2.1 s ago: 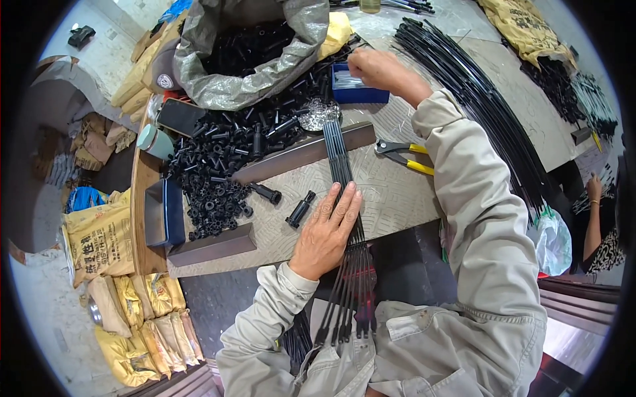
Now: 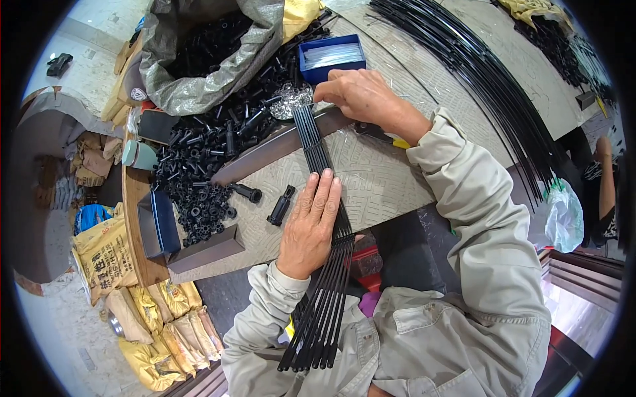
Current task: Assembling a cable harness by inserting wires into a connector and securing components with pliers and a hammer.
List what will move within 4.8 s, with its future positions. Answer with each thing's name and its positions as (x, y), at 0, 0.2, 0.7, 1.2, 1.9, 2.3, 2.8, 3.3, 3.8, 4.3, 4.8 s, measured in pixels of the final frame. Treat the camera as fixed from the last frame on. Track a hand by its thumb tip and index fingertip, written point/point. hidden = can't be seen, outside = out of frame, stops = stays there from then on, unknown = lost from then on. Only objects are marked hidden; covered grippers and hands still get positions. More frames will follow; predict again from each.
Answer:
right hand: (329, 96)/(321, 97) (330, 97)/(322, 97) (331, 95)/(321, 96) (336, 98)/(320, 96) (331, 99)/(311, 97) (327, 97)/(309, 97) (327, 98)/(308, 98) (327, 100)/(318, 100) (324, 97)/(314, 97) (325, 94)/(317, 96) (327, 96)/(321, 93)

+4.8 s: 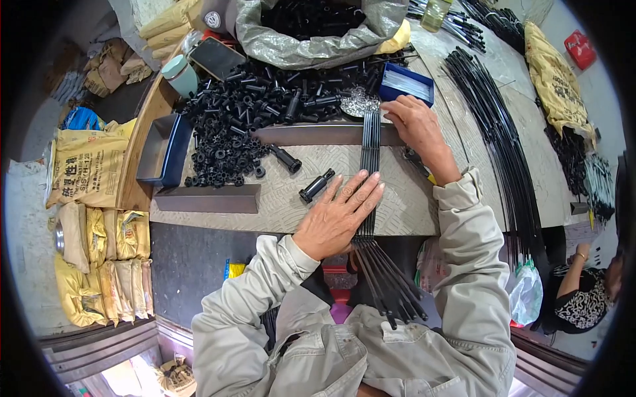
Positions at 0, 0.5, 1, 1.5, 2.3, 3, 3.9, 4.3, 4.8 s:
bundle of black umbrella ribs: (367, 220) (365, 221) (362, 222) (362, 220) (361, 235) (363, 237) hidden hidden (362, 238)
thin silver wire: (376, 110) (377, 113) (374, 114) (373, 113) (367, 126) (365, 125) (370, 125) stops
left hand: (372, 237)/(378, 186) (370, 238)/(374, 185) (367, 236)/(380, 191) (371, 240)/(378, 187) (374, 262)/(375, 206) (376, 260)/(374, 206) unknown
right hand: (391, 115)/(387, 110) (400, 116)/(401, 115) (404, 118)/(403, 114) (397, 100)/(395, 94) (407, 82)/(409, 84) (400, 127)/(390, 122) (393, 124)/(387, 120) (385, 121)/(380, 111) (400, 121)/(401, 121)

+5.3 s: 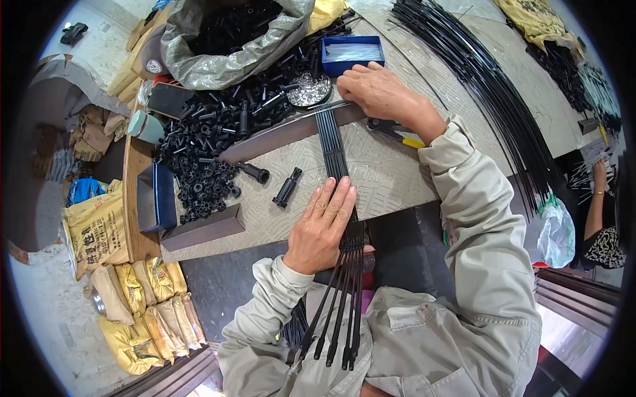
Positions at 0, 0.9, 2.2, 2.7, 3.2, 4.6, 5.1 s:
bundle of black umbrella ribs: (351, 228) (342, 180) (341, 251) (343, 228) (343, 260) (336, 271) (345, 260)
thin silver wire: hidden hidden (382, 247) (370, 237) (370, 230) (348, 281) (361, 312)
left hand: (370, 244)/(353, 190) (344, 209)/(351, 178) (362, 252)/(370, 223) (359, 242)/(375, 220) (362, 254)/(378, 211) (368, 278)/(368, 232) (374, 263)/(385, 204)
right hand: (355, 93)/(351, 95) (356, 54)/(356, 53) (407, 247)/(392, 255) (408, 228)/(393, 238) (421, 230)/(396, 238) (411, 265)/(378, 294) (362, 299)/(337, 307)

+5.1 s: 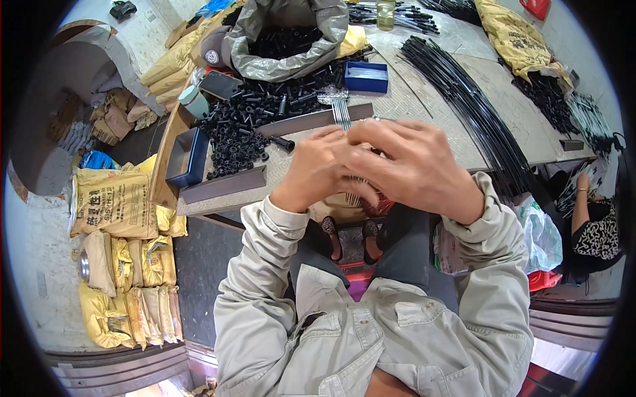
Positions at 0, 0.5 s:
bundle of black umbrella ribs: (351, 164) (344, 182)
thin silver wire: (361, 176) (368, 205)
left hand: (370, 197)/(378, 144) (336, 188)/(331, 147)
right hand: (362, 171)/(348, 150) (394, 202)/(390, 191)

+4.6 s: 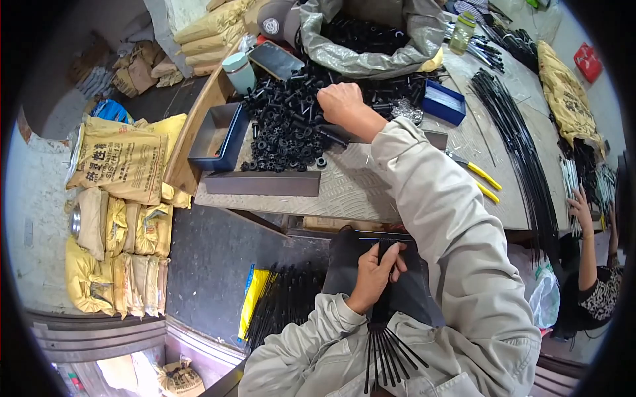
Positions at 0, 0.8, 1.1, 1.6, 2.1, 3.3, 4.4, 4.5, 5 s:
bundle of black umbrella ribs: (381, 313) (400, 324) (405, 327) (408, 331) (404, 329) stops
long black plastic runner tube: hidden (450, 212) (449, 219) (432, 228) (429, 230) (441, 265) (412, 282) stops
short black plastic notch cap: hidden (427, 230) (429, 238) (418, 251) (412, 257) (394, 248) (379, 260) stops
thin silver wire: (383, 239) (420, 248) (427, 257) (430, 274) (427, 266) (405, 255) (395, 266) (393, 263) (389, 264)
thin silver wire: (383, 233) (426, 243) (428, 251) (430, 268) (425, 259) (406, 250) (393, 262) (391, 259) (396, 256)
left hand: (396, 246)/(403, 248) (405, 251)/(410, 255) (417, 266)/(413, 263) (421, 281)/(411, 255) (416, 275)/(410, 259) (402, 267)/(394, 253) (379, 274)/(373, 259) (381, 273)/(377, 256) (373, 273)/(371, 253)
right hand: (331, 108)/(330, 107) (432, 218)/(428, 216) (433, 223)/(427, 223) (417, 236)/(417, 236) (412, 238)/(415, 238) (427, 248)/(418, 238) (390, 278)/(392, 270) (388, 277)/(387, 269) (389, 283)/(386, 273)

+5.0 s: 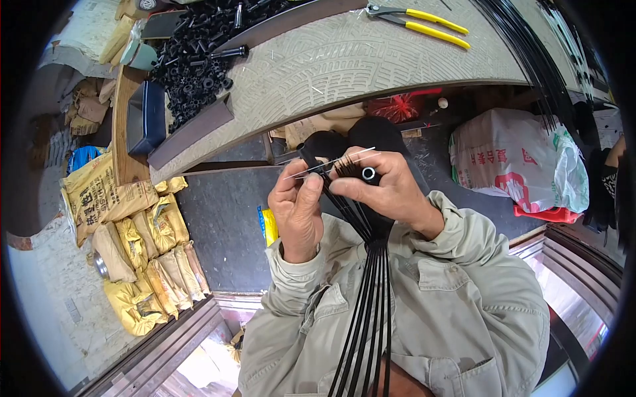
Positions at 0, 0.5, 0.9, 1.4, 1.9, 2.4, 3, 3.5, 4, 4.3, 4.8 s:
bundle of black umbrella ribs: (377, 246) (373, 243) (368, 250) (369, 249) (371, 249) (367, 249) (374, 246) (373, 246) (282, 180) (263, 203) (260, 220)
long black plastic runner tube: (370, 175) (371, 162) (345, 116) (336, 111) (332, 119) (320, 124) (276, 153) (301, 141) (285, 146) (262, 167) (244, 188)
short black plastic notch cap: (312, 164) (325, 154) hidden hidden hidden hidden hidden hidden hidden hidden hidden
thin silver wire: (331, 164) (341, 155) hidden hidden hidden hidden hidden hidden hidden hidden hidden
thin silver wire: (340, 150) (347, 143) (367, 146) (358, 144) (347, 149) (345, 146) (315, 164) (331, 154) (329, 165) (301, 183) (296, 191)
left hand: (314, 182)/(305, 158) (324, 170)/(323, 151) (348, 160)/(349, 143) (350, 158)/(345, 137) (344, 157)/(333, 133) (326, 163)/(327, 138) (292, 189)/(299, 155) (284, 195)/(309, 153) (296, 175)/(281, 155) (283, 191)/(261, 175) (282, 211)/(262, 185)
right hand: (336, 189)/(331, 176) (344, 174)/(340, 158) (327, 106)/(319, 110) (321, 120)/(325, 96) (311, 130)/(327, 90) (341, 165)/(358, 83) (319, 188)/(315, 183) (336, 177)/(322, 174) (313, 177)/(325, 167) (301, 197)/(305, 184) (289, 211)/(294, 188)

